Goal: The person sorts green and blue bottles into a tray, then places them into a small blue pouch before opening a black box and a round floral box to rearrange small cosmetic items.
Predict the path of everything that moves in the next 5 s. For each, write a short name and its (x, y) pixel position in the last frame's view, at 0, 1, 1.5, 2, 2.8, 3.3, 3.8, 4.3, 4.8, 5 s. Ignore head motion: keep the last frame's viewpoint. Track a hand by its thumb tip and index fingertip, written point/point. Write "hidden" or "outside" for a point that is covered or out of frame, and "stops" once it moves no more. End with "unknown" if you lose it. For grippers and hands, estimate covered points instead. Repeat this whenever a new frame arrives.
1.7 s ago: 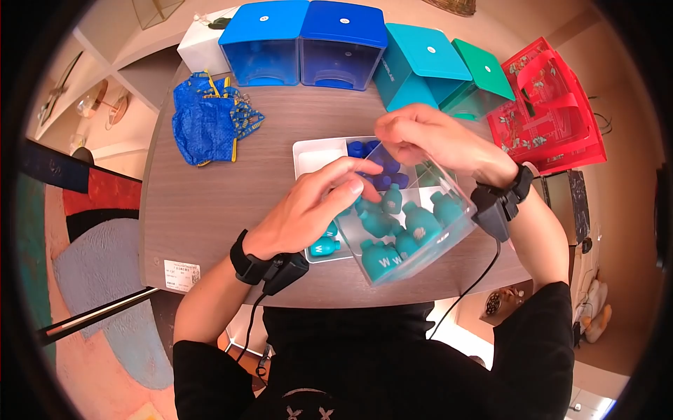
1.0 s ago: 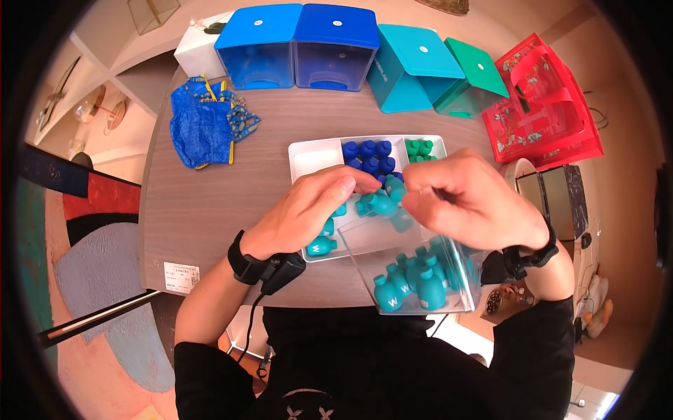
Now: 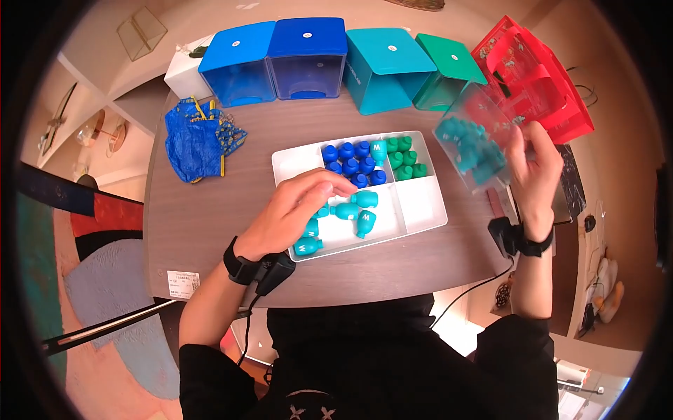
clear plastic drawer: (475, 139) (487, 118) stops
bunch of small teal bottles: (471, 148) (476, 128) stops
left hand: (330, 185)/(350, 191) (340, 92)/(345, 24) unknown

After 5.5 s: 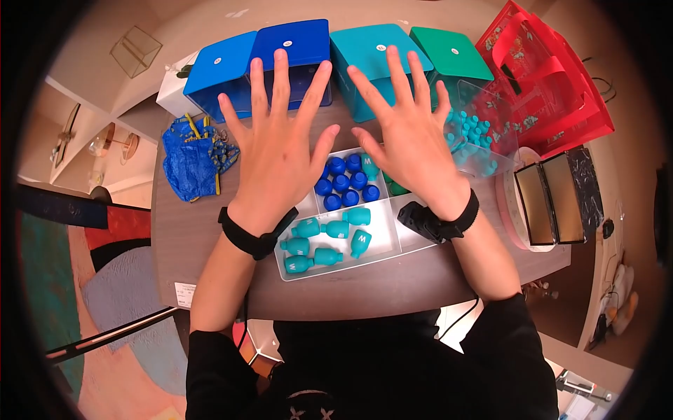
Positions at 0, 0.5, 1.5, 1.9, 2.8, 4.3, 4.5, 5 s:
clear plastic drawer: (482, 129) (482, 129) (499, 152) (456, 190) (472, 179) (399, 307) (367, 282) (372, 237)
bunch of small teal bottles: (471, 136) (471, 136) (483, 151) (443, 191) (459, 187) (396, 325) (364, 312) (366, 253)
small teal bottle: (369, 165) (369, 165) (373, 163) (371, 169) (352, 147) hidden hidden hidden
left hand: (328, 128)/(334, 67) (291, 138)/(287, 132) (373, 172)/(370, 150) (369, 168)/(373, 149) (358, 164)/(361, 137) (311, 192)/(336, 185) (294, 178)/(352, 189) (303, 174)/(350, 184)
right hand: (367, 126)/(356, 70) (419, 109)/(426, 99) (515, 199)/(515, 191) (492, 214)/(495, 209) (502, 212)/(505, 206) (482, 278)/(470, 250) (452, 242)/(437, 232) (431, 198)/(409, 198)

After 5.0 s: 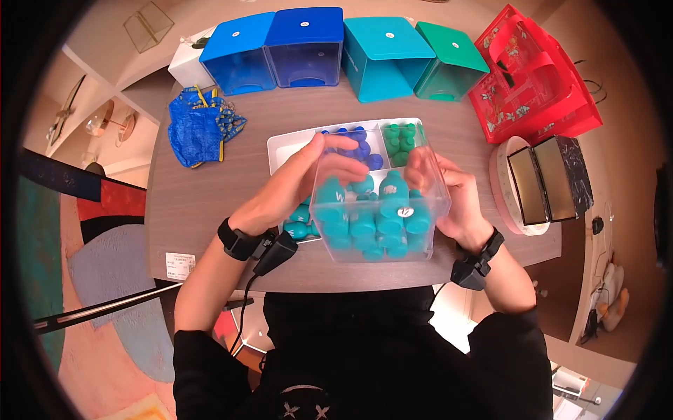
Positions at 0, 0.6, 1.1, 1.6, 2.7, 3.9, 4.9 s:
clear plastic drawer: (379, 194) (383, 191) (382, 189) (365, 188) (363, 192) (393, 196) (399, 186)
bunch of small teal bottles: (371, 213) (367, 190) (361, 192) (337, 197) stops
left hand: (316, 130)/(357, 149) (315, 137)/(345, 133) (310, 145)/(340, 138) (298, 134)/(337, 142) (305, 158)/(323, 143) (304, 152)/(334, 162) (301, 153)/(334, 160)
right hand: (433, 162)/(413, 162) (427, 162)/(405, 158) (427, 166)/(404, 158) (419, 156)/(395, 151) (408, 159)/(389, 155) (425, 151)/(411, 162) (427, 153)/(411, 157)

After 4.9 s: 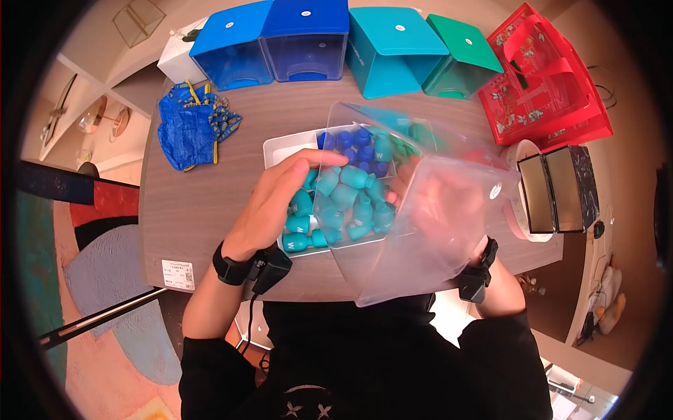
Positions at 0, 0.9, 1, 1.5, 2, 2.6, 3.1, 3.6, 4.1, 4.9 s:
clear plastic drawer: (410, 199) (479, 120) (469, 120) (437, 116) (434, 110) (391, 78) (378, 58) (384, 60) stops
white divided tray: (351, 186) (351, 186) (351, 186) (351, 186) (351, 186) (351, 186) (351, 186) (341, 188) (369, 174) (383, 169)
small teal bottle: (383, 149) (383, 149) (383, 149) (383, 149) (383, 149) (383, 149) (383, 149) (383, 149) (402, 142) (389, 117)
small teal bottle: (389, 124) (389, 124) (389, 124) (389, 124) (389, 124) (389, 124) (389, 124) (389, 124) (403, 129) (393, 124)
left hand: (303, 161)/(338, 167) (311, 168)/(341, 167) (318, 175)/(343, 174) (300, 165)/(317, 169) (302, 170)/(317, 171) (304, 174)/(319, 172) (305, 177)/(319, 176) (265, 228)/(255, 160) (327, 246)/(330, 159) (377, 139)/(367, 87)
right hand: (441, 163)/(423, 166) (512, 134)/(513, 124) (497, 133)/(500, 130) (480, 122)/(485, 127) (464, 100)/(471, 102) (403, 77)/(406, 72) (387, 48)/(395, 23) (363, 162)/(350, 133) (396, 154)/(395, 138) (378, 134)/(384, 111)

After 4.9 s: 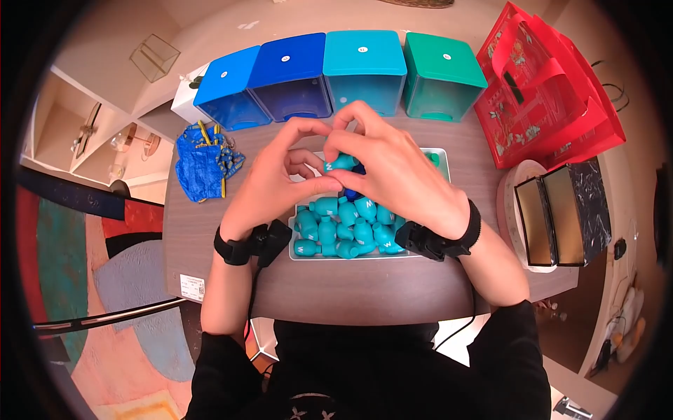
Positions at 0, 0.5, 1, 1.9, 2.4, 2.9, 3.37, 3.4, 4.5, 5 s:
small teal bottle: (340, 164) (305, 172) (313, 196) stops
small teal bottle: (347, 169) (328, 170) (332, 163) (303, 183) (302, 178) (302, 172) (302, 167) (303, 167) (320, 182) (321, 179)
left hand: (338, 183)/(328, 133) (311, 186)/(311, 165) (305, 199)/(307, 186) (299, 189)/(300, 151) (302, 194)/(316, 180) (300, 191)/(313, 178) (307, 180)/(301, 156) (306, 180)/(301, 156) (324, 187)/(328, 172) (321, 185)/(329, 174)
right hand: (339, 177)/(340, 157) (335, 185)/(320, 163) (345, 174)/(334, 156) (321, 187)/(307, 177) (330, 198)/(312, 185) (335, 209)/(313, 193) (321, 179)/(312, 158) (320, 181)/(311, 161) (353, 167)/(351, 143) (370, 158)/(368, 135)

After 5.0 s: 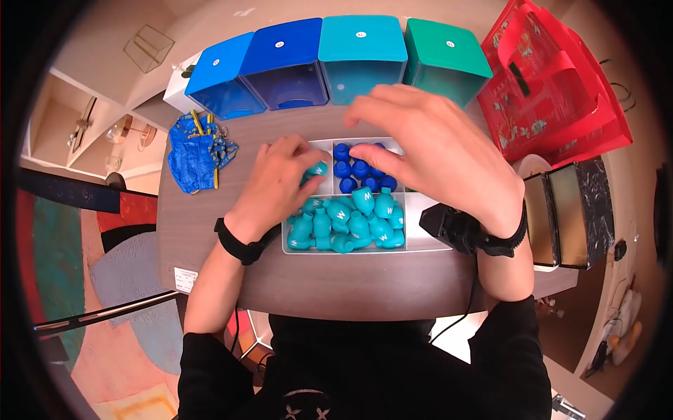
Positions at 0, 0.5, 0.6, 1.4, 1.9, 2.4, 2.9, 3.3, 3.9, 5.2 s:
small teal bottle: (316, 169) (293, 160) stops
small teal bottle: (300, 231) (300, 231) (300, 231) (301, 227) (291, 237) (302, 240) (312, 243) (304, 241) stops
left hand: (316, 176)/(324, 165) (303, 163)/(306, 151) (302, 163)/(303, 152) (309, 237)/(321, 208) (292, 248)/(293, 230) (302, 248)/(311, 239) (302, 251)/(312, 245) (296, 252)/(304, 241) (296, 238)/(297, 228) (298, 228)/(276, 220)
right hand: (365, 149)/(364, 124) (371, 153)/(367, 126) (370, 155)/(366, 127) (372, 199)/(355, 175) (370, 211)/(348, 190) (351, 221)/(336, 200) (357, 216)/(345, 196) (359, 214)/(349, 193) (359, 214)/(347, 192) (365, 217)/(357, 195)

